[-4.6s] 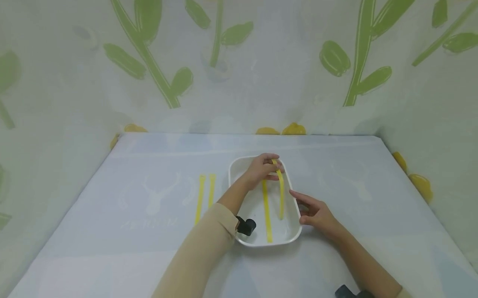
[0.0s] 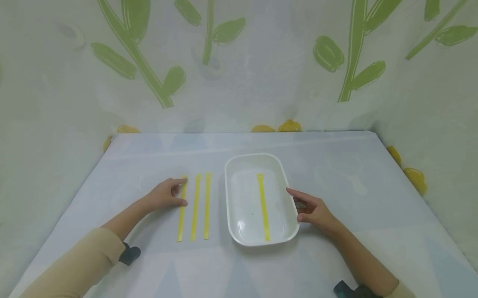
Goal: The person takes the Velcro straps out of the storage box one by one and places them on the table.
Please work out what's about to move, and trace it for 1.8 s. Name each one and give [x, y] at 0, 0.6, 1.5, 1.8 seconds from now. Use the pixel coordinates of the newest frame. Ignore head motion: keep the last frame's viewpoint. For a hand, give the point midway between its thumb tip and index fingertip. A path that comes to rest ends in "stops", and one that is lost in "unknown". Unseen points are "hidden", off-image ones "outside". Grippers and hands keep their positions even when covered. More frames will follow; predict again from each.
left hand: [185, 192] [186, 190] [201, 165] [219, 159]

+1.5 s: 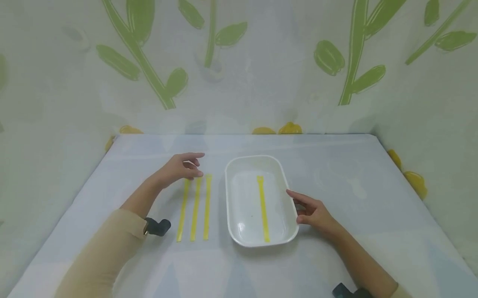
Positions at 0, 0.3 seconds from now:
left hand: [202, 166] [220, 160]

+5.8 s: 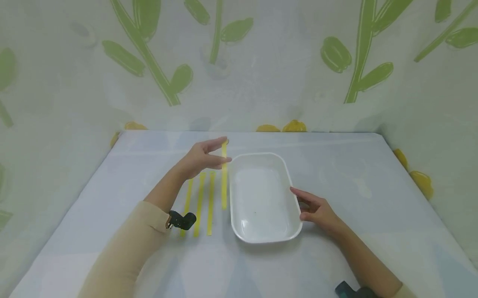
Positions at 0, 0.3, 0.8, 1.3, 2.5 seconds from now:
yellow Velcro strap: [224, 175] [213, 186] [193, 210] [174, 209] [173, 206]
left hand: [226, 149] [215, 159] [197, 182] [178, 184] [177, 186]

